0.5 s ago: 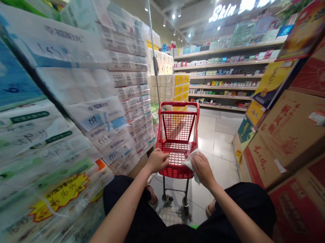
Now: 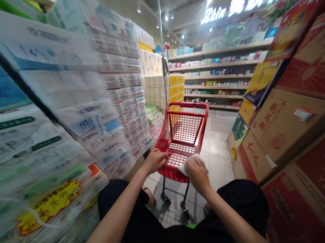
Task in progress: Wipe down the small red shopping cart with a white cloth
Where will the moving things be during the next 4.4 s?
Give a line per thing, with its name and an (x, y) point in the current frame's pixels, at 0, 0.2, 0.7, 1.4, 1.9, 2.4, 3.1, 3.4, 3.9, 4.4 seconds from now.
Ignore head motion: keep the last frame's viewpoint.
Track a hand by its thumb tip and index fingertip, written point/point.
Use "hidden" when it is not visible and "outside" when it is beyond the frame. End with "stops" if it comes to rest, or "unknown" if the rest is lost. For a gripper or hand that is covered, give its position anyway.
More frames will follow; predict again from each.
white cloth: (191, 164) (190, 165) (186, 170) (193, 149) (180, 160) (193, 147) (206, 127) (198, 137) (177, 160) (185, 152)
left hand: (165, 159)/(168, 161) (174, 163)/(179, 161) (171, 162)/(176, 159) (165, 159)/(168, 162) (172, 160)/(173, 161) (179, 165)/(178, 160) (177, 167)/(174, 169) (178, 167)/(179, 162) (175, 172)/(172, 170) (176, 171)/(174, 166)
right hand: (186, 165)/(186, 167) (185, 167)/(185, 169) (185, 174)/(183, 171) (194, 148)/(192, 147) (173, 167)/(171, 164) (194, 146)/(191, 143) (208, 128)/(208, 123) (200, 140)/(199, 133) (177, 166)/(175, 163) (189, 150)/(187, 149)

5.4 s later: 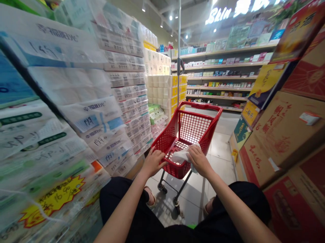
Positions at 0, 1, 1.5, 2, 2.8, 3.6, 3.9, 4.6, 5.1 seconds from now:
small red shopping cart: (185, 142) (179, 140) (177, 141) (179, 142) (183, 142) (185, 143) (185, 143) stops
white cloth: (186, 155) (187, 156) (187, 163) (187, 160) (194, 161) (192, 171) (188, 170) (177, 165) (176, 162)
left hand: (168, 162)/(167, 158) (168, 159)/(167, 158) (167, 161)/(167, 161) (170, 162)/(169, 163) (175, 165)/(174, 165) (188, 172)/(186, 159) (191, 170)/(195, 163) (181, 166)/(183, 165) (176, 164)/(180, 162)
right hand: (188, 155)/(186, 154) (190, 162)/(187, 158) (171, 163)/(170, 160) (190, 166)/(187, 161) (199, 167)/(195, 163) (205, 163)/(199, 156) (202, 168)/(197, 159) (188, 165)/(187, 167) (195, 166)/(194, 171)

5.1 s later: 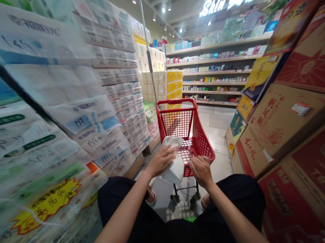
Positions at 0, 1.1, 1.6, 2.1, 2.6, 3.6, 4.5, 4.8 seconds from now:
white cloth: (173, 159) (169, 149) (173, 153) (168, 149) (173, 156) (166, 149) (176, 163) (174, 161)
left hand: (173, 161)/(176, 159) (171, 151)/(175, 149) (185, 165)/(187, 156) (170, 145)/(173, 146) (186, 164)/(186, 158) (170, 147)/(170, 146) (183, 167)/(187, 162) (174, 158)/(179, 155)
right hand: (191, 162)/(191, 166) (183, 163)/(187, 164) (188, 160)/(189, 162) (191, 164)/(192, 167) (188, 164)/(188, 163) (186, 165)/(185, 150) stops

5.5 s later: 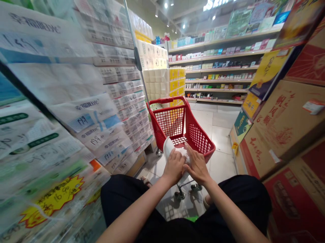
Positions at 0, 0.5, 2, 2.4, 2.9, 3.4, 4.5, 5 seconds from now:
white cloth: (173, 153) (176, 159) (167, 157) (172, 159) (168, 151) (177, 162) (182, 160) (186, 159)
left hand: (187, 164)/(186, 159) (187, 164)/(185, 162) (171, 162)/(174, 158) (187, 162)/(187, 160) (170, 156)/(175, 152) (184, 165)/(186, 159) (187, 163)/(189, 156) (180, 157)/(186, 148)
right hand: (184, 164)/(187, 146) (191, 162)/(186, 151) (189, 161)/(189, 163) (188, 161)/(189, 161) (190, 161)/(191, 161) (193, 158)/(195, 161) (193, 159)/(191, 154) (192, 160)/(189, 153)

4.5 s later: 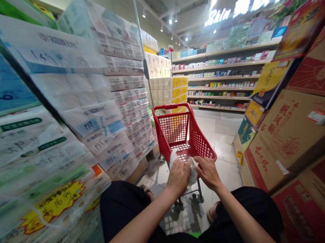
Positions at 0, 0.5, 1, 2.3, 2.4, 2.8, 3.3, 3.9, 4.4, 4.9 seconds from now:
small red shopping cart: (182, 143) (182, 144) (183, 144) (180, 145) (180, 145) (180, 146) (177, 145) (176, 145) stops
white cloth: (184, 168) (189, 167) (192, 177) (199, 170) (198, 172) (182, 176) (193, 170) (184, 173) (189, 169) (179, 172)
left hand: (190, 171)/(192, 164) (182, 164)/(189, 155) (183, 164)/(186, 156) (184, 171)/(185, 161) (183, 170)/(184, 160) (173, 165)/(178, 158) (170, 164)/(176, 159) (161, 162)/(167, 158) (163, 162)/(170, 158) (171, 168)/(174, 162)
right hand: (195, 167)/(193, 161) (195, 168)/(192, 160) (187, 171)/(188, 171) (202, 171)/(200, 166) (198, 171)/(197, 168) (179, 174)/(180, 171) (195, 171)/(196, 169) (185, 173)/(188, 172) (189, 170)/(194, 169) (178, 171)/(182, 171)

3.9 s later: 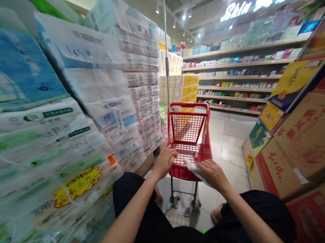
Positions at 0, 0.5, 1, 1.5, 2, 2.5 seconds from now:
white cloth: (196, 170) (200, 167) (190, 169) (198, 168) (194, 163) (196, 157)
left hand: (173, 158)/(179, 154) (175, 158)/(181, 155) (183, 164)/(186, 159) (187, 168)/(189, 161) (188, 167)/(188, 158) (185, 171)/(187, 163)
right hand: (196, 170)/(199, 170) (200, 168)/(205, 168) (189, 168)/(194, 169) (203, 169)/(200, 167) (198, 168)/(195, 164) (205, 156)/(200, 152)

